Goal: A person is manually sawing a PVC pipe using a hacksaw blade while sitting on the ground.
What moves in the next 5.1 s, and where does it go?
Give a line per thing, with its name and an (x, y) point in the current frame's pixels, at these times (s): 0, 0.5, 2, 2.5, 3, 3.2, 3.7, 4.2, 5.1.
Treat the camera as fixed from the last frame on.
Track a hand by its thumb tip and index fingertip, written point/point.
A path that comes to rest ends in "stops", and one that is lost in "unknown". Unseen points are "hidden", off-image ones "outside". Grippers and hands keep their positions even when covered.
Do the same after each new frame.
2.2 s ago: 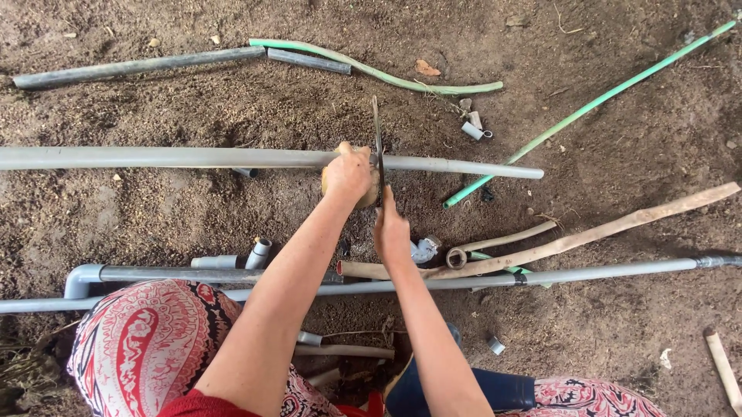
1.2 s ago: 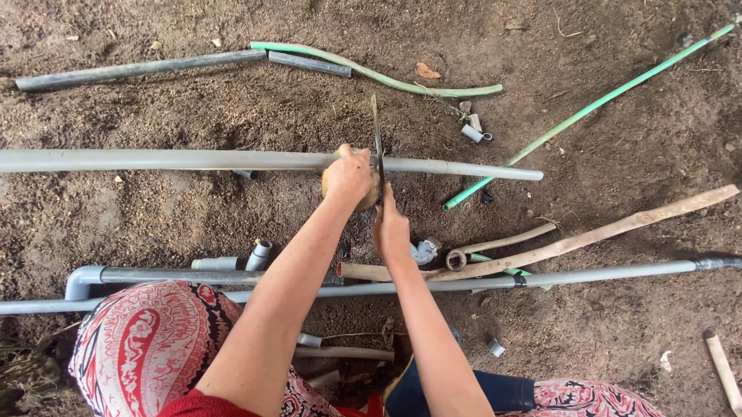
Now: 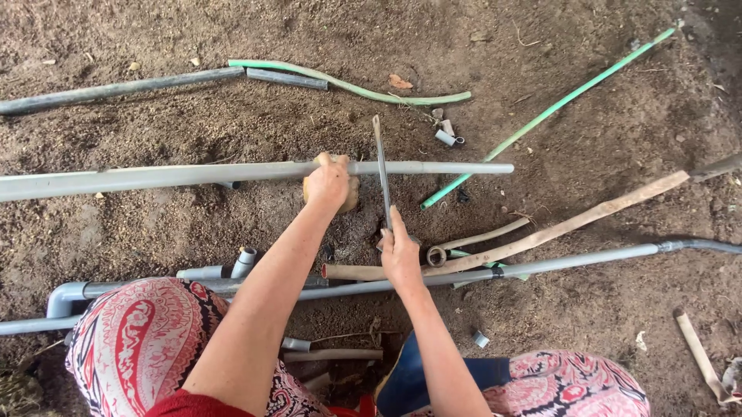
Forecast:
long gray PVC pipe with narrower end: (253, 171) (252, 135) (251, 161) (237, 180) (252, 180) (249, 177) (244, 180) (240, 175) (239, 172)
metal hacksaw: (384, 182) (411, 120) (411, 200) (385, 194) (365, 196) (363, 195) (351, 190) stops
left hand: (347, 175)/(342, 165) (330, 151)/(323, 149) (338, 199)/(334, 173) (321, 177)/(320, 172) (322, 173)/(327, 172) (325, 171)/(328, 174) (330, 169)/(326, 174) stops
right hand: (385, 228)/(390, 202) (421, 178)/(430, 145) (411, 224)/(409, 225) (379, 232)/(381, 225) (369, 241)/(370, 233) (365, 240)/(370, 227) (360, 239)/(363, 214) stops

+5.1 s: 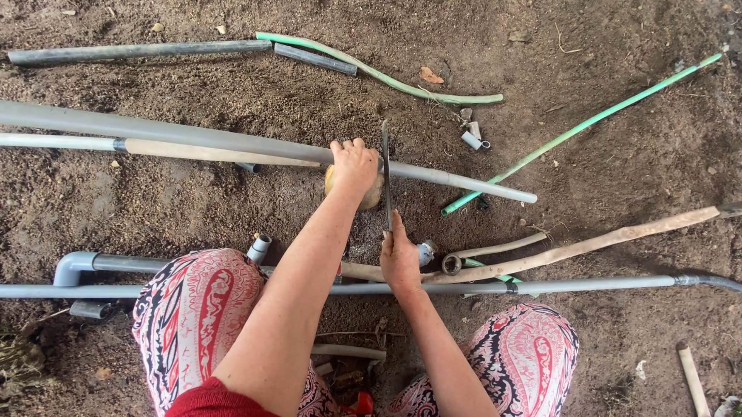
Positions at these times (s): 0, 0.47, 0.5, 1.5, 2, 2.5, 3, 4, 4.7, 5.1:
long gray PVC pipe with narrower end: (271, 147) (277, 150) (277, 152) (286, 154) stops
left hand: (369, 156)/(366, 162) (366, 161)/(366, 166) (366, 162)/(366, 166) (366, 164)/(364, 163) (365, 163)/(363, 165) (365, 164)/(363, 166) (367, 163)/(367, 167) (371, 166)/(368, 166) (362, 169)/(357, 163) (363, 172)/(361, 167)
right hand: (385, 234)/(392, 210) (386, 229)/(392, 204) (387, 227)/(392, 202) (384, 219)/(392, 195) (381, 218)/(386, 196) (381, 221)/(388, 198) (382, 215)/(388, 193) (384, 217)/(392, 195) (385, 218)/(395, 196) (384, 222)/(389, 199)

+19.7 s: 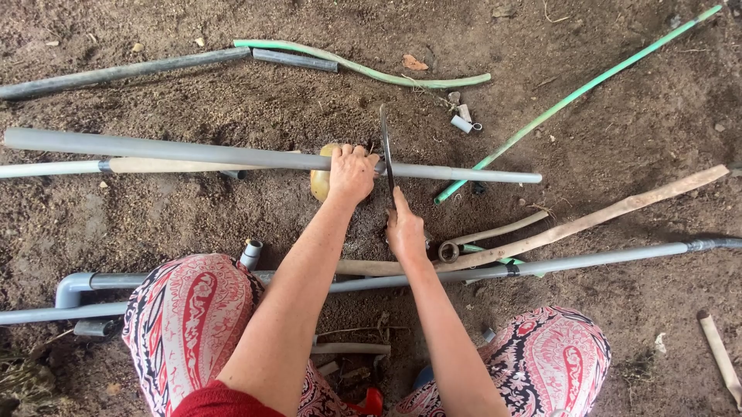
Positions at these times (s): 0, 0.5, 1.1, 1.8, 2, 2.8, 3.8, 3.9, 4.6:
long gray PVC pipe with narrower end: (275, 160) (277, 158) (276, 158) (278, 151) (276, 156) (276, 156) (264, 148) (264, 153) (266, 157)
left hand: (365, 168)/(370, 164) (363, 167)/(369, 165) (366, 169)/(371, 165) (367, 168)/(368, 165) (366, 168)/(369, 166) (368, 170)/(371, 163) (353, 162)/(361, 155) stops

